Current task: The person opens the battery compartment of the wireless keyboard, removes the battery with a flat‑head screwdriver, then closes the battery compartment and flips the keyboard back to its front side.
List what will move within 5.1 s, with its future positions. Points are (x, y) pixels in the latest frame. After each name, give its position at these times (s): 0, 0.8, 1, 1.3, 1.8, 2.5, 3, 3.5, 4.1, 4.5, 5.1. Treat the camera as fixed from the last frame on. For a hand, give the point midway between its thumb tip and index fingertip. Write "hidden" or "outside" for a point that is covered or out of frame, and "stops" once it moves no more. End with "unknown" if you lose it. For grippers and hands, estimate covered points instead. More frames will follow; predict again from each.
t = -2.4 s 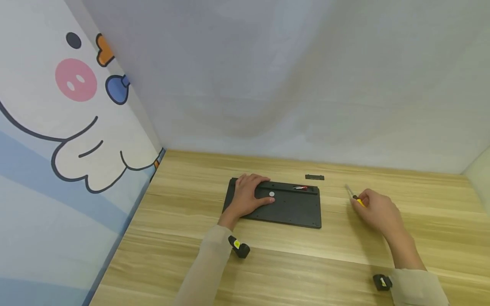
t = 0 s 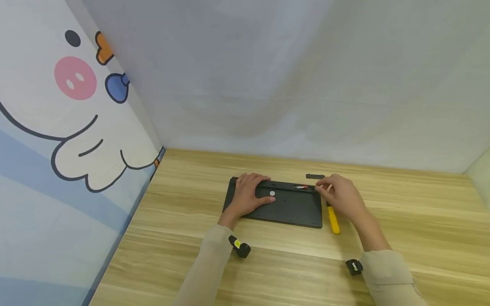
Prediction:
small cylindrical battery: (302, 187) (302, 187) (302, 187) (304, 187) (307, 185) (319, 178) (325, 179) (330, 183) stops
right hand: (309, 187) (299, 187) (300, 187) (301, 185) (305, 183) (317, 177) (322, 178) (328, 181) stops

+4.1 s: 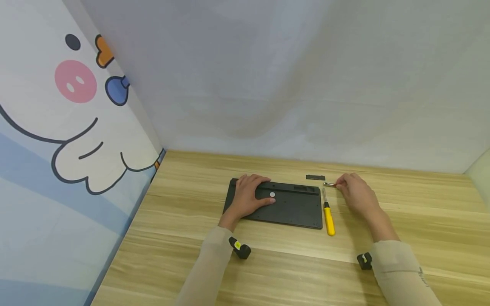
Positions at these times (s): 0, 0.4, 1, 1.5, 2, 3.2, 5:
black battery cover: (315, 178) (315, 178) (315, 178) (315, 178) (313, 176) (312, 174) (304, 184)
right hand: (329, 183) (329, 184) (329, 183) (321, 178) (311, 176) (309, 174) (302, 182)

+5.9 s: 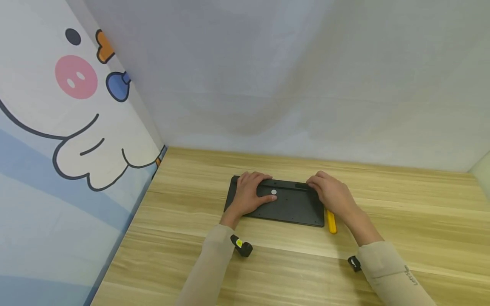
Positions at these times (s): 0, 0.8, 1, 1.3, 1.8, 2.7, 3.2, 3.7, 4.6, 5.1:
right hand: (301, 182) (301, 181) (302, 181) (301, 182) (299, 185) (299, 184) (299, 185) (300, 186) (300, 187) (310, 191)

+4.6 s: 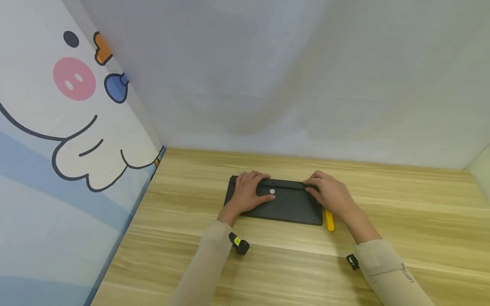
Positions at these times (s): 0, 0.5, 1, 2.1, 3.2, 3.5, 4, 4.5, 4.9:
black wireless keyboard: (273, 201) (273, 201) (273, 201) (273, 200) (279, 187) (282, 184) stops
left hand: (268, 184) (282, 186) (301, 196) (313, 201) (315, 180) (312, 171) (306, 156) (288, 148) (279, 150)
right hand: (299, 185) (308, 189) (319, 206) (322, 215) (323, 214) (324, 214) (324, 214) (326, 210) (311, 206)

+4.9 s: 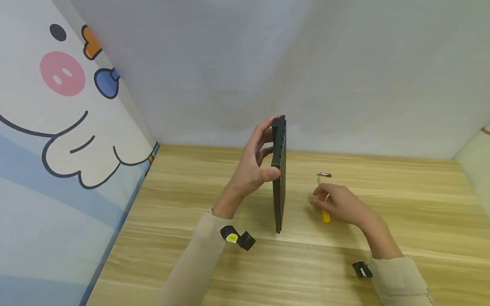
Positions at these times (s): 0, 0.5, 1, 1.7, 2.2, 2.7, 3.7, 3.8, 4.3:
black wireless keyboard: (280, 175) (280, 174) (281, 174) (278, 174) (275, 174) (273, 177) (272, 183) (272, 185) (270, 189)
left hand: (273, 141) (267, 142) (261, 141) (249, 140) (237, 148) (231, 161) (223, 176) (222, 178) (223, 183)
right hand: (305, 198) (291, 201) (287, 203) (293, 201) (299, 197) (304, 195) (308, 188) stops

